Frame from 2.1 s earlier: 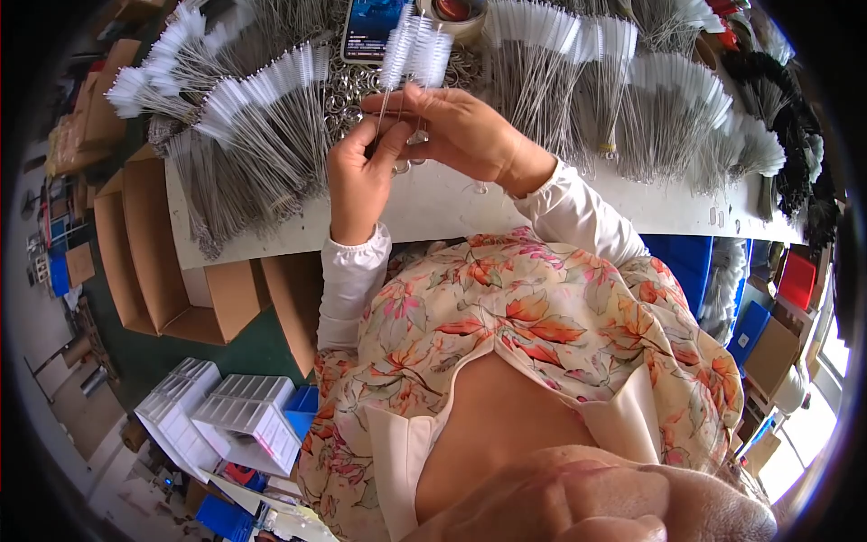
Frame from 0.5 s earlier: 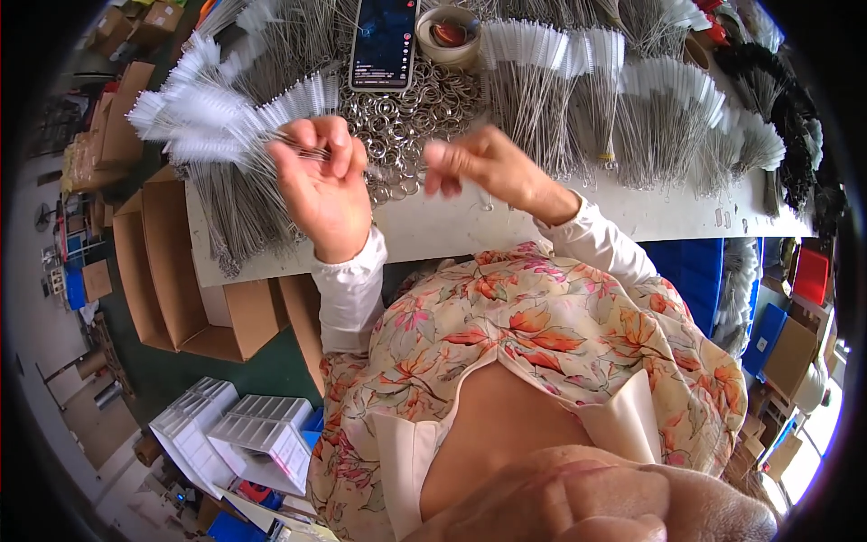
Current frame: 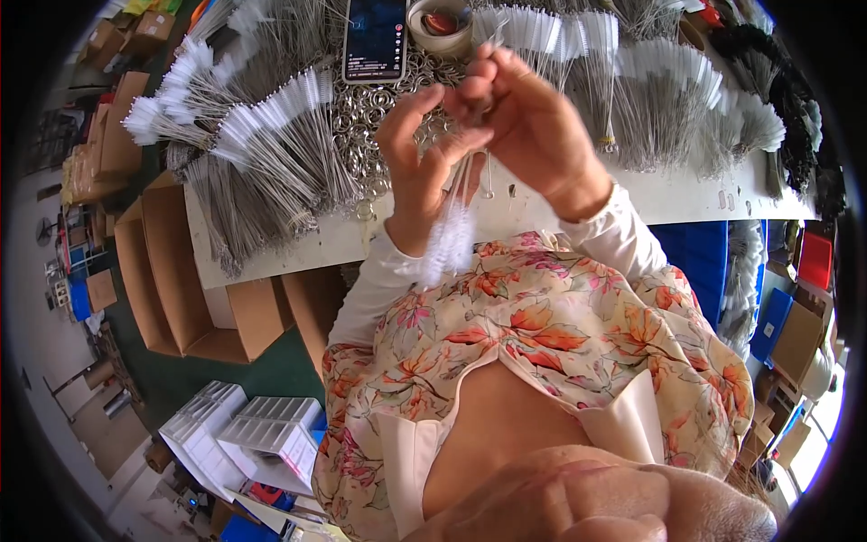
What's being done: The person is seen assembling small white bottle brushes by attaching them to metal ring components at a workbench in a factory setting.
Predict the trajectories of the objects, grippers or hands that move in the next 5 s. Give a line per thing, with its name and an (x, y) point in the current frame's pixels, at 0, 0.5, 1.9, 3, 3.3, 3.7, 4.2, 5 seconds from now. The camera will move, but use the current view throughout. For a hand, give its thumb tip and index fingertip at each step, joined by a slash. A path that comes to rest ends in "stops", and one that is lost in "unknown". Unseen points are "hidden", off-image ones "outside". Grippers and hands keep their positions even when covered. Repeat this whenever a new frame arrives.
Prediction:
bunch of white wire bottle brushes: (461, 190) (489, 183) (549, 190) (575, 168) (575, 168) (476, 173) (472, 170) (459, 180)
metal ring: hidden (422, 163) (428, 161) (454, 179) (454, 182) (433, 171) (437, 152) (440, 173)
left hand: (483, 150)/(472, 127) (490, 212)/(471, 124) (428, 157)/(413, 157) (447, 187)/(454, 164) (450, 190)/(456, 166) (430, 181)/(426, 147) (433, 168)/(427, 135) (440, 185)/(433, 151)
right hand: (507, 55)/(484, 56) (484, 181)/(479, 176) (543, 190)/(540, 186) (483, 215)/(467, 204) (482, 219)/(468, 207) (473, 179)/(467, 171) (453, 158)/(445, 167) (452, 179)/(449, 180)

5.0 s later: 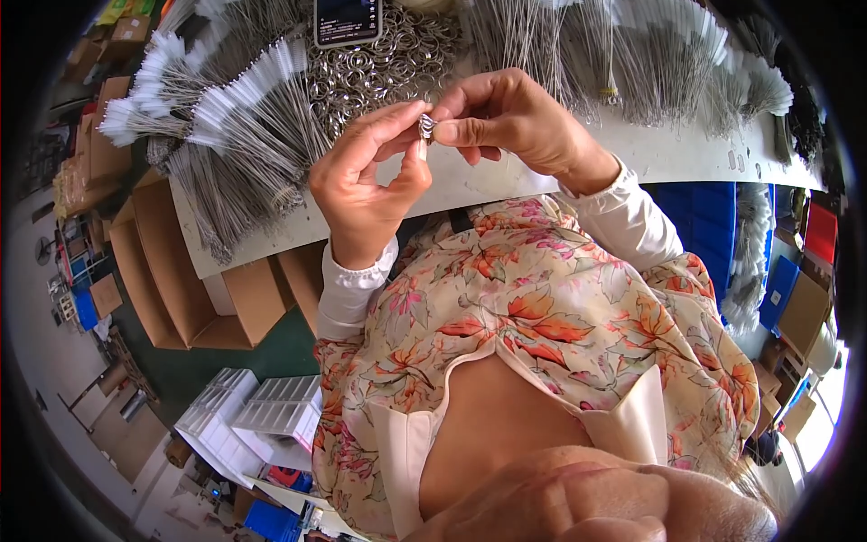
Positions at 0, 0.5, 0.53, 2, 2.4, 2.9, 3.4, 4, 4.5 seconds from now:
bunch of white wire bottle brushes: (447, 135) (450, 140) (450, 143) (455, 142) (459, 143) (526, 168) (497, 148) stops
metal ring: (424, 129) (428, 134) (427, 135) (425, 137) (426, 136) (432, 186) (409, 171) stops
bunch of white wire bottle brushes: hidden hidden hidden hidden hidden hidden hidden (202, 124) (192, 172)
left hand: (426, 144)/(415, 106) (421, 145)/(415, 111) (419, 144)/(416, 110) (416, 147)/(417, 112) (416, 140)/(419, 109) (300, 102)/(294, 103) (294, 106)/(289, 113) (223, 129)/(229, 123) (211, 178)/(208, 185)
right hand: (439, 135)/(436, 136) (443, 144)/(440, 144) (443, 145)/(441, 147) (444, 138)/(436, 137) (449, 149)/(444, 147) (455, 188)/(452, 185) (494, 88)/(494, 80) (538, 28)/(541, 27) (540, 28)/(546, 24)

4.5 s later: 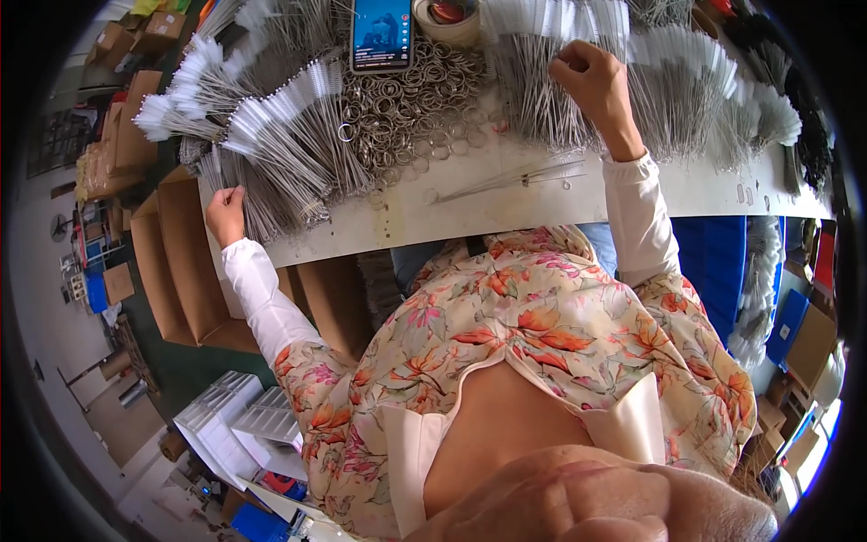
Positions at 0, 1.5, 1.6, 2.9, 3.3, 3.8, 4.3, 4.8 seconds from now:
bunch of white wire bottle brushes: (221, 176) (174, 193) (179, 200) (263, 188) (420, 88) (494, 198) (550, 178) (528, 225)
left hand: (239, 184)/(235, 190) (189, 211)/(190, 199) (190, 215)/(195, 203) (287, 195)/(314, 190) (470, 135)/(467, 102) (512, 139)/(506, 116) (559, 223)/(526, 104) (522, 238)/(512, 217)
right hand: (558, 65)/(564, 61) (771, 103)/(762, 94) (778, 110)/(773, 107) unknown

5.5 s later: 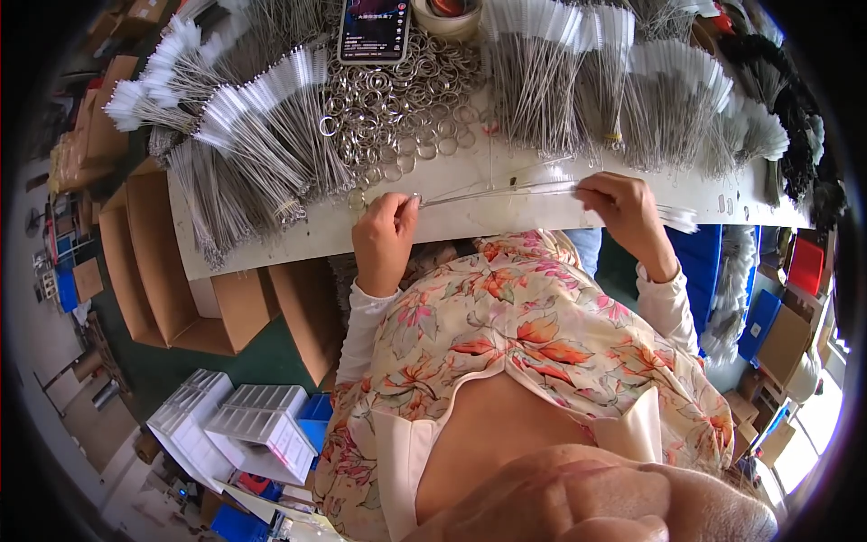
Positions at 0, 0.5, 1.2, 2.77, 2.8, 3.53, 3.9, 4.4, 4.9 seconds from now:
bunch of white wire bottle brushes: (508, 190) (518, 188) (440, 185) (447, 166) (448, 166) (483, 195) (471, 190) (450, 194) (434, 192)
metal ring: (415, 201) (415, 188) (418, 165) (437, 159) (437, 160) (443, 163) (440, 161) (432, 179) (413, 158)
bunch of white wire bottle brushes: (637, 210) (531, 193) (458, 202) (458, 170) (459, 172) (491, 201) (480, 195) (460, 207) (451, 216)
left hand: (415, 202)/(405, 203) (415, 189)/(413, 181) (407, 178)/(412, 139) (427, 160)/(434, 126) (427, 158)/(435, 128) (426, 156)/(438, 123) (427, 153)/(427, 137) (402, 164)/(424, 160) (367, 146)/(407, 124)
right hand: (583, 196)/(582, 191) (456, 211)/(456, 202) (453, 202)/(450, 205) (461, 162)/(455, 165) (462, 167)/(456, 171) (466, 177)/(462, 174) (463, 168)/(457, 172) (461, 189)/(450, 184) (442, 188)/(447, 154)

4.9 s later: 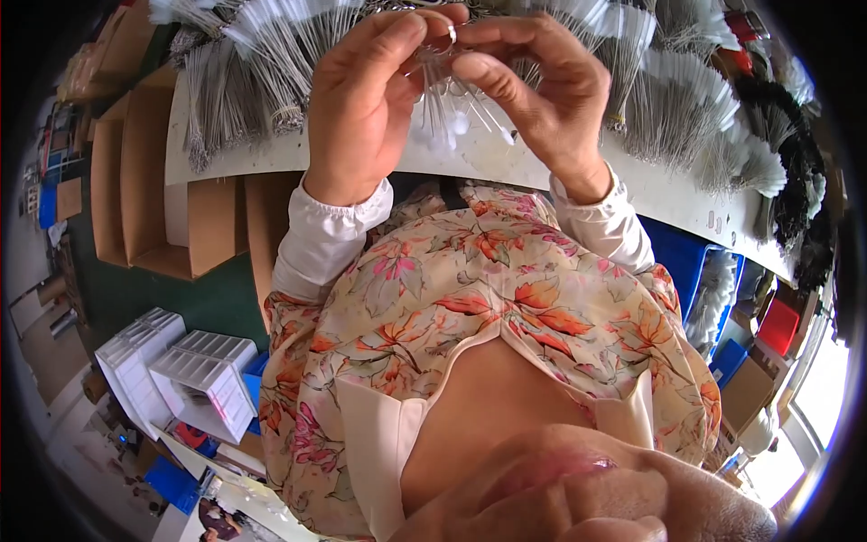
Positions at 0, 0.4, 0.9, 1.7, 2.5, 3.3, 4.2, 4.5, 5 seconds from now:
bunch of white wire bottle brushes: (440, 98) (327, 144) (309, 196) hidden hidden hidden hidden hidden hidden
metal ring: (436, 33) (310, 139) hidden hidden hidden hidden hidden hidden hidden
bunch of white wire bottle brushes: (458, 100) (327, 144) (309, 196) hidden hidden hidden hidden hidden hidden
bunch of white wire bottle brushes: hidden hidden hidden hidden outside outside outside (171, 13) (145, 81)
left hand: (396, 16)/(437, 10) (314, 152)/(313, 132) (350, 186)/(344, 174) outside outside outside outside (171, 31)/(189, 21) (160, 89)/(176, 73)
right hand: (456, 67)/(466, 43) (363, 114)/(355, 127) (411, 119)/(410, 132) outside/(494, 4) outside outside outside outside outside

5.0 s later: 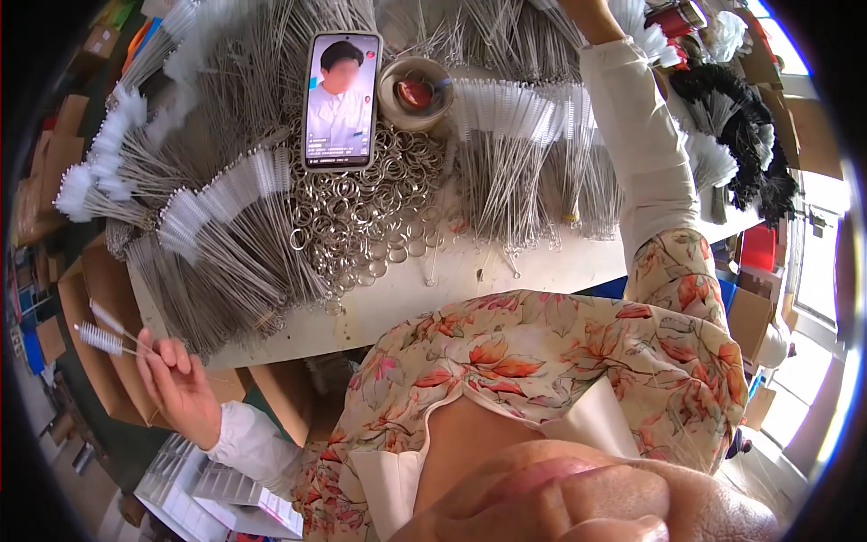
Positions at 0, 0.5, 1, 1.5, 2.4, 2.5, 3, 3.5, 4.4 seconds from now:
bunch of white wire bottle brushes: (129, 344) (174, 336) (176, 330) (180, 351) (187, 344) (187, 357) (185, 363) (192, 373) (480, 316)
left hand: (150, 349)/(151, 321) (187, 350)/(201, 325) (193, 343)/(205, 320) (195, 362)/(205, 341) (204, 352)/(213, 333) (204, 363)/(212, 342) (197, 372)/(207, 348) (206, 383)/(218, 361) (498, 259)/(502, 253)
right hand: outside outside outside outside outside outside (667, 38)/(665, 46) (649, 7)/(654, 14) (522, 206)/(483, 218)

